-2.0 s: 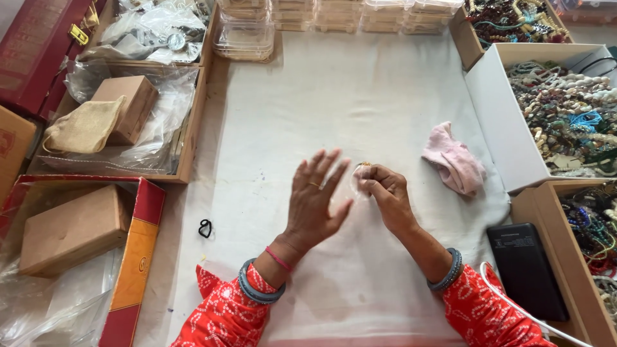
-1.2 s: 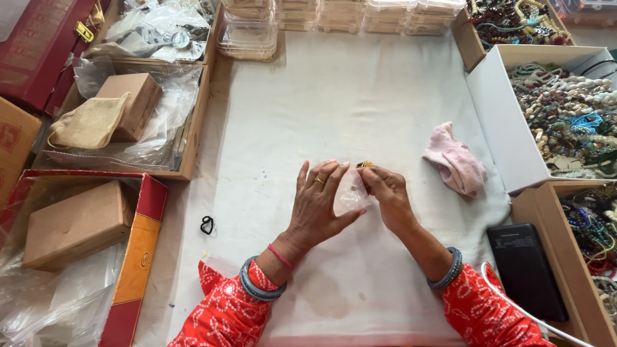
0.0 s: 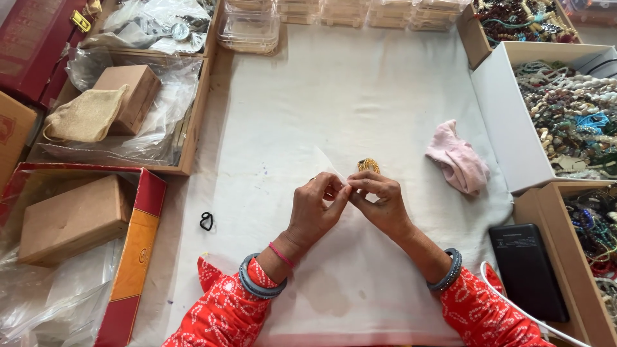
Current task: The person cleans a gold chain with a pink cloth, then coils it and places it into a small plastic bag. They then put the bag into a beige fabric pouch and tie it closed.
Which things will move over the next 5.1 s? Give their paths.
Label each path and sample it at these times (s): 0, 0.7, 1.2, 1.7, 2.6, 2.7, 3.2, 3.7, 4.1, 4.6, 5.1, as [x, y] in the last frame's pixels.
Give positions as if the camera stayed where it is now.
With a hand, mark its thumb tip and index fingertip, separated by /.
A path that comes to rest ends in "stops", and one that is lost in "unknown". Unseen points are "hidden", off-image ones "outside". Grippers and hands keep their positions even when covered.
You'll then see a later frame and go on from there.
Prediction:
coiled gold chain: [368, 167] [368, 167] [368, 167] [368, 167] [368, 167] [368, 167] [367, 168] [367, 175] [381, 177] [376, 173] [359, 186]
small clear plastic bag: [335, 172] [334, 167] [334, 166] [349, 176] [347, 182] [346, 182] [345, 181] [345, 182] [347, 179] [347, 181] [349, 188]
left hand: [348, 186]/[339, 187] [342, 185]/[338, 186] [342, 184]/[338, 184] [341, 188]/[336, 164] [359, 198]/[344, 164] [357, 195]/[340, 161] [355, 195]/[340, 162] [356, 197]/[341, 162] [355, 196]/[339, 160] [358, 198]/[342, 159] [362, 206]/[351, 167]
right hand: [347, 192]/[344, 182] [349, 187]/[346, 184] [345, 187]/[346, 181] [361, 177]/[365, 176] [361, 182]/[354, 176] [373, 168]/[371, 163] [373, 169]/[375, 156] [372, 172]/[371, 163] [387, 178]/[392, 172] [385, 172]/[382, 162] [357, 186]/[357, 175]

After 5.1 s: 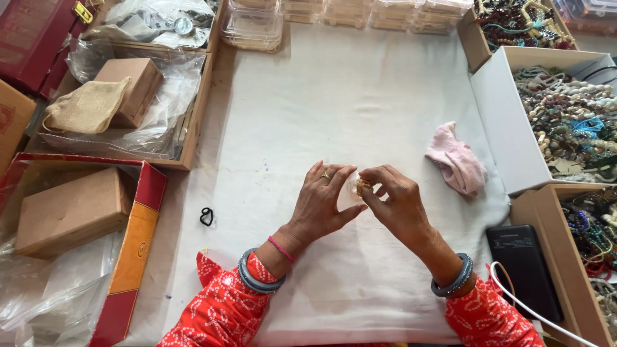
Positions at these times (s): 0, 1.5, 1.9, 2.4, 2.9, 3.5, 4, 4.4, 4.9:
coiled gold chain: [362, 186] [348, 195] [357, 184] [369, 174] [370, 168] [365, 161] stops
small clear plastic bag: [352, 188] [354, 182] [361, 172] [373, 166] [372, 164] [371, 161] [377, 159] stops
left hand: [365, 206]/[354, 167] [342, 178]/[346, 180] [331, 169]/[331, 161] [332, 172]/[332, 164] [334, 176]/[334, 170] [335, 178]/[335, 172] [332, 201]/[332, 186] [94, 260]/[76, 226] outside
right hand: [360, 186]/[361, 176] [372, 171]/[373, 154] [376, 168]/[382, 160] [387, 160]/[394, 145] [358, 182]/[372, 154] [366, 168]/[373, 153] [378, 158]/[384, 147] [391, 152]/[392, 147] [385, 159]/[387, 153]

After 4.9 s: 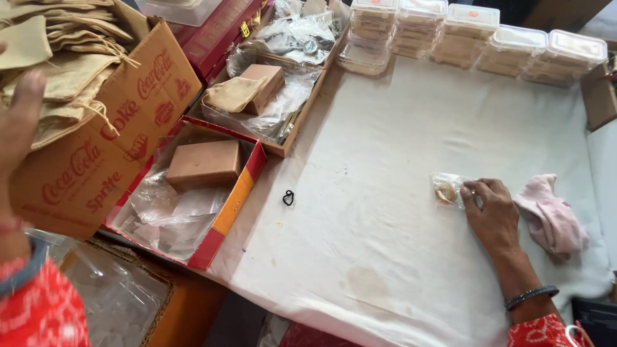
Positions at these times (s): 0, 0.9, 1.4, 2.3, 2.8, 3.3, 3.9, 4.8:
beige fabric drawstring pouch: hidden hidden hidden [386, 80] [395, 180] [389, 182] stops
left hand: [39, 76]/[34, 69] [92, 27]/[88, 31] [96, 19]/[91, 26] [346, 59]/[358, 57] [377, 164]/[369, 145] [408, 221]/[409, 168] [409, 215]/[409, 169] [408, 226]/[412, 166]
right hand: [463, 190]/[466, 186] [463, 195]/[467, 189] [460, 195]/[464, 189] [448, 190]/[451, 180] [428, 204]/[426, 190] [425, 201]/[422, 193] [428, 199]/[433, 184] [405, 208]/[414, 213]

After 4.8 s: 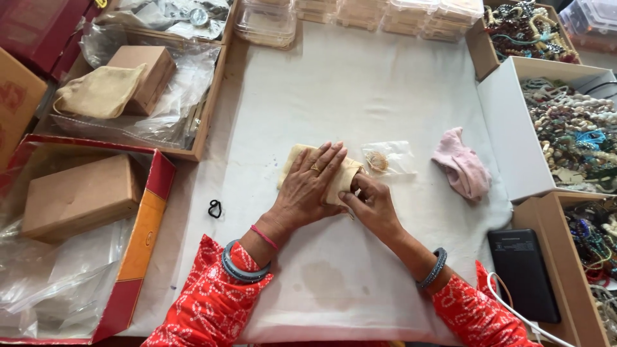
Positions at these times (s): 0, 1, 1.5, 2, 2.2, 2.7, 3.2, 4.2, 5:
coiled gold chain: [377, 162] [377, 162] [382, 162] [356, 188] [361, 195] [352, 180] [355, 181] [340, 193] [385, 162]
small clear plastic bag: [388, 159] [388, 159] [390, 161] [362, 181] [366, 187] [363, 178] [369, 175] [339, 182] [389, 156]
left hand: [349, 212]/[342, 149] [346, 198]/[334, 138] [347, 199]/[331, 137] [347, 198]/[331, 136] [347, 200]/[335, 139] [345, 203]/[338, 141] [348, 208]/[339, 144] [321, 159]/[342, 163] [350, 183]/[351, 158]
right hand: [341, 193]/[351, 196] [396, 160]/[420, 137] [404, 155]/[403, 153] [377, 181]/[372, 177] [378, 186]/[372, 183] [370, 173]/[373, 173] [379, 170]/[379, 168] [357, 190]/[351, 182] [393, 160]/[393, 156]

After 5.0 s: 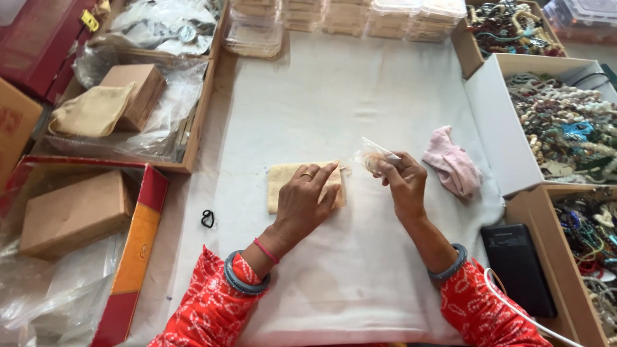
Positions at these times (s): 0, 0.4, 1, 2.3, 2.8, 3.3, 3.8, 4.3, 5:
small clear plastic bag: [376, 157] [367, 165] [350, 185] hidden hidden hidden hidden hidden hidden
beige fabric drawstring pouch: [305, 187] [301, 186] [304, 175] [315, 189] [324, 201] [332, 189] [360, 177] [355, 180] [352, 186]
left hand: [338, 186]/[337, 162] [331, 178]/[324, 179] [331, 173]/[326, 175] [361, 192]/[354, 192] [341, 176]/[333, 167] [335, 167]/[327, 167] [343, 171]/[340, 154] [343, 172]/[344, 165] [342, 172]/[344, 164]
right hand: [381, 161]/[381, 157] [376, 167]/[375, 160] [354, 186]/[351, 180] [351, 201]/[343, 194] [356, 195]/[339, 186] [347, 186]/[346, 160] [371, 175]/[368, 172] [361, 179]/[361, 178] [358, 182]/[357, 175]

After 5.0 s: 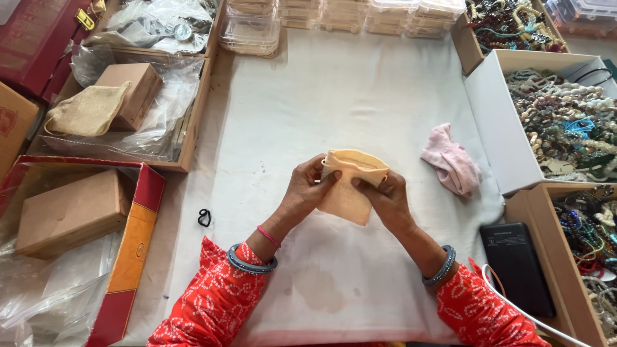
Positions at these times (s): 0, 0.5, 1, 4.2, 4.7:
beige fabric drawstring pouch: [351, 186] [348, 189] [387, 162] [388, 160] [396, 132]
left hand: [340, 172]/[343, 164] [323, 176]/[332, 175] [314, 181]/[319, 176] unknown
right hand: [356, 182]/[356, 175] [374, 182]/[367, 179] [413, 159]/[411, 143] [399, 150]/[402, 152] [434, 145]/[450, 121]

